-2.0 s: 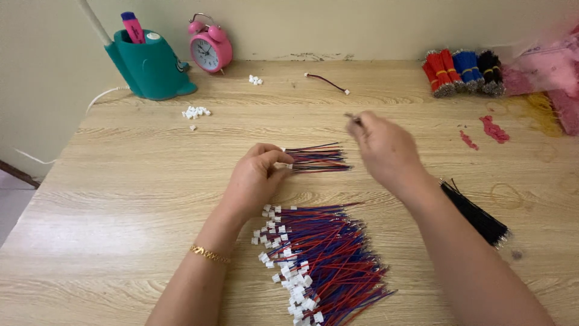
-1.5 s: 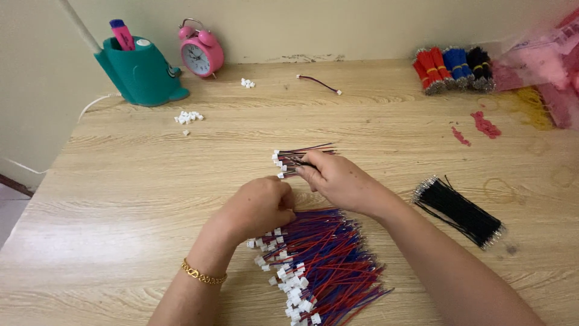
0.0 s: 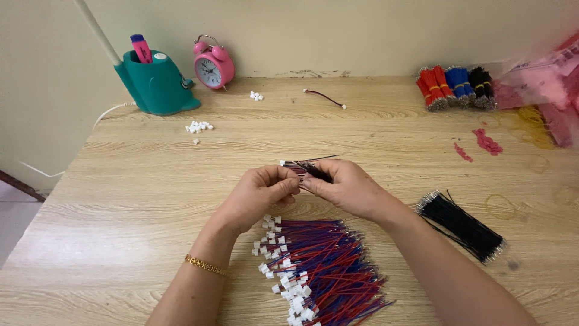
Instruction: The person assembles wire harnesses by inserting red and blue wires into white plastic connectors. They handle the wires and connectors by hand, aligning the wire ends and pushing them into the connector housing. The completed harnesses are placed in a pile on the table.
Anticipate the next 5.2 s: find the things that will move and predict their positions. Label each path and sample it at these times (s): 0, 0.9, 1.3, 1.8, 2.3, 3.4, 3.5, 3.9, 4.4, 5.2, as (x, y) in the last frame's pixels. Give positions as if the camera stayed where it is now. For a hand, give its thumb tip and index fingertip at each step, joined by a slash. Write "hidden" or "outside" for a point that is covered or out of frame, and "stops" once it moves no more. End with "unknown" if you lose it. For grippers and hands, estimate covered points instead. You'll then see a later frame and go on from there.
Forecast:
small bunch of black wires: (317, 173) (317, 174) (319, 172) (317, 174) (330, 157) (306, 178) (306, 177) (307, 181) (310, 172) (321, 173)
wire harness with white connector: hidden hidden hidden hidden hidden (313, 202) (314, 201) (315, 202) (312, 200) (310, 190)
left hand: (297, 183)/(297, 180) (290, 171)/(299, 176) (291, 168)/(300, 176) (296, 170)/(301, 179) (284, 171)/(287, 173) (293, 195)/(294, 186) (295, 191)/(297, 181) (297, 186)/(297, 183) (292, 183)/(295, 178) (293, 180)/(297, 174)
right hand: (301, 180)/(303, 184) (305, 178)/(308, 182) (306, 175)/(311, 180) (304, 181)/(310, 183) (327, 171)/(327, 176) (301, 180)/(309, 197) (300, 179)/(309, 196) (297, 186)/(306, 200) (302, 176)/(305, 188) (305, 181)/(305, 180)

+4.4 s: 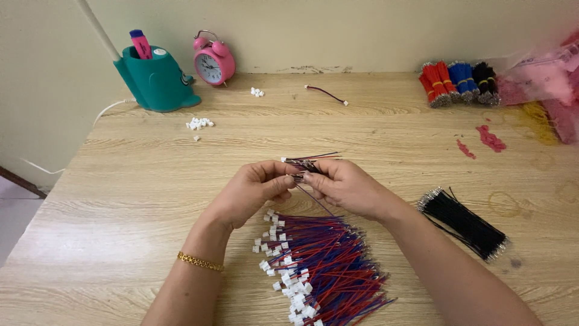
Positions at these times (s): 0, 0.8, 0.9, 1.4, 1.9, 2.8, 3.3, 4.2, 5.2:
small bunch of black wires: (311, 168) (322, 169) (323, 169) (323, 169) (321, 171) (341, 145) (305, 171) (305, 189) (307, 179)
wire harness with white connector: (314, 197) (312, 187) (312, 186) (318, 192) (317, 194) (312, 183) hidden hidden hidden
wire harness with white connector: hidden hidden hidden hidden hidden hidden (306, 215) (296, 217) (318, 197)
left hand: (294, 180)/(297, 174) (295, 177)/(298, 171) (292, 176)/(298, 171) (289, 173)/(297, 171) (292, 173)/(297, 171) (277, 188)/(281, 169) (269, 220)/(275, 213) (263, 214)/(266, 207) (298, 185)/(298, 182)
right hand: (304, 172)/(307, 185) (306, 178)/(306, 177) (307, 176)/(307, 176) (307, 177)/(307, 176) (307, 180)/(311, 179) (336, 151)/(339, 164) (307, 174)/(308, 186) (300, 193)/(302, 205) (308, 185)/(309, 191)

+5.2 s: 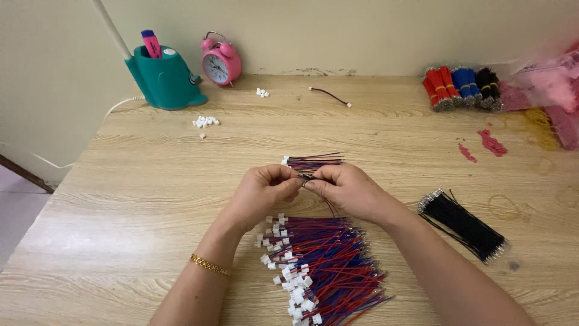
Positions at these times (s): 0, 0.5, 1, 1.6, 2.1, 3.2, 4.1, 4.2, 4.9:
small bunch of black wires: (309, 177) (329, 172) (326, 175) (326, 174) (326, 174) (329, 172) (369, 130) (347, 145) (328, 192)
small bunch of three-wire harnesses: (312, 163) (312, 163) (312, 163) (312, 163) (312, 163) (312, 163) (312, 163) (312, 163) (314, 150)
wire harness with white connector: (319, 196) (321, 193) (315, 188) (322, 195) (322, 194) (325, 197) (319, 182) (317, 183) (316, 158)
left hand: (300, 183)/(301, 180) (298, 181)/(302, 172) (294, 179)/(298, 171) (297, 180)/(300, 173) (295, 179)/(298, 171) (302, 181)/(303, 173) (292, 175)/(296, 169) (298, 183)/(298, 170) (299, 157)/(299, 151)
right hand: (310, 183)/(311, 190) (316, 179)/(314, 176) (314, 179)/(313, 179) (314, 182)/(314, 178) (314, 178)/(313, 178) (316, 181)/(317, 183) (360, 136)/(358, 150) (343, 155)/(344, 174) (323, 196)/(326, 202)

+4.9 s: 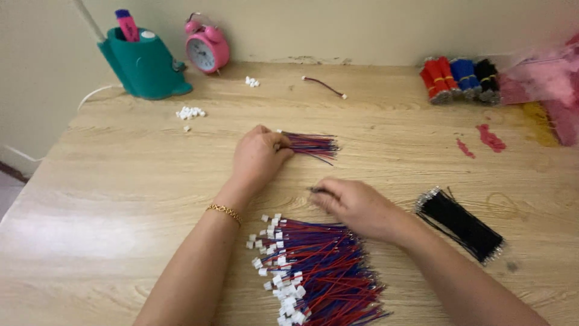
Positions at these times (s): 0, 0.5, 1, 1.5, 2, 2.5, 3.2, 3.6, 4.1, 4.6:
small bunch of black wires: (320, 190) (325, 179) (327, 182) (318, 164) (312, 169) (311, 170) (306, 172) (314, 147) (315, 152) (313, 169)
wire harness with white connector: hidden hidden (299, 215) (296, 197) (287, 183) (293, 185) (297, 188) (307, 173) (296, 168) (296, 168)
wire harness with white connector: hidden hidden (305, 212) (311, 209) (311, 209) (311, 209) (311, 209) (311, 209) (310, 208) (304, 189)
left hand: (290, 152)/(289, 145) (267, 185)/(268, 171) (265, 208)/(270, 201) (274, 178)/(280, 171) (279, 176)/(281, 169) (279, 180)/(281, 171) (288, 180)/(285, 171) (288, 170)/(285, 160) (284, 193)/(287, 182) (282, 176)/(285, 168)
right hand: (315, 195)/(318, 200) (311, 183)/(308, 187) (310, 190)/(310, 188) (301, 170)/(300, 174) (297, 179)/(296, 177) (296, 179)/(298, 182) (294, 181)/(303, 184) (309, 155)/(313, 163) (310, 156)/(311, 167) (298, 175)/(297, 178)

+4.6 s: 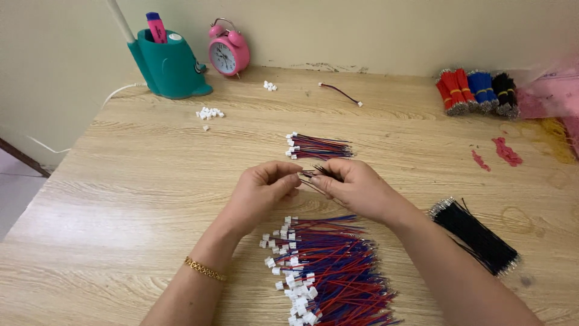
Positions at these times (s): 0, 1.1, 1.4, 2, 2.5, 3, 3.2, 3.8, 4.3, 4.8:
small bunch of black wires: (329, 174) (332, 172) (331, 173) (330, 173) (325, 174) (337, 144) (315, 166) (309, 177) (310, 179) (329, 174)
wire harness with white connector: (321, 192) (319, 185) (319, 185) (320, 185) (319, 183) (316, 176) (316, 176) hidden hidden hidden
wire harness with white connector: hidden hidden hidden hidden hidden (322, 219) (321, 220) (318, 198) (325, 203) (320, 192)
left hand: (298, 179)/(301, 171) (297, 178)/(302, 173) (297, 179)/(302, 174) (299, 180)/(303, 175) (303, 181)/(307, 176) (289, 205)/(293, 191) (288, 222)/(289, 215) (294, 190)/(297, 183) (298, 180)/(300, 182) (296, 176)/(303, 176)
right hand: (314, 179)/(313, 182) (317, 179)/(317, 182) (318, 177)/(318, 181) (315, 177)/(319, 183) (311, 172)/(313, 184) (336, 150)/(333, 156) (315, 173)/(314, 184) (309, 184)/(307, 193) (310, 173)/(313, 198) (312, 179)/(309, 177)

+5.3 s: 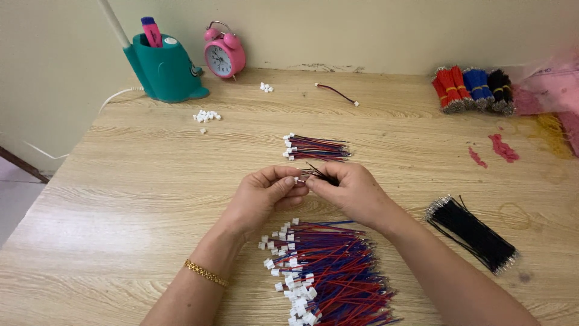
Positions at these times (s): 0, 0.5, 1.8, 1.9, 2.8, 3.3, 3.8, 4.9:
small bunch of black wires: (326, 177) (327, 175) (322, 178) (321, 178) (323, 158) (315, 165) (309, 178) (314, 172)
wire harness with white connector: hidden hidden hidden hidden (324, 223) (325, 224) (321, 206) (326, 204)
left hand: (292, 178)/(300, 172) (290, 178)/(297, 174) (294, 180)/(298, 175) (295, 181)/(298, 175) (298, 174)/(299, 167) (302, 221)/(301, 214) (297, 210)/(300, 202) (299, 186)/(299, 184)
right hand: (312, 184)/(311, 185) (309, 178)/(310, 183) (314, 183)/(315, 192) (313, 181)/(316, 191) (322, 169)/(322, 166) (317, 169)/(314, 179) (310, 183)/(311, 193) (307, 179)/(307, 185)

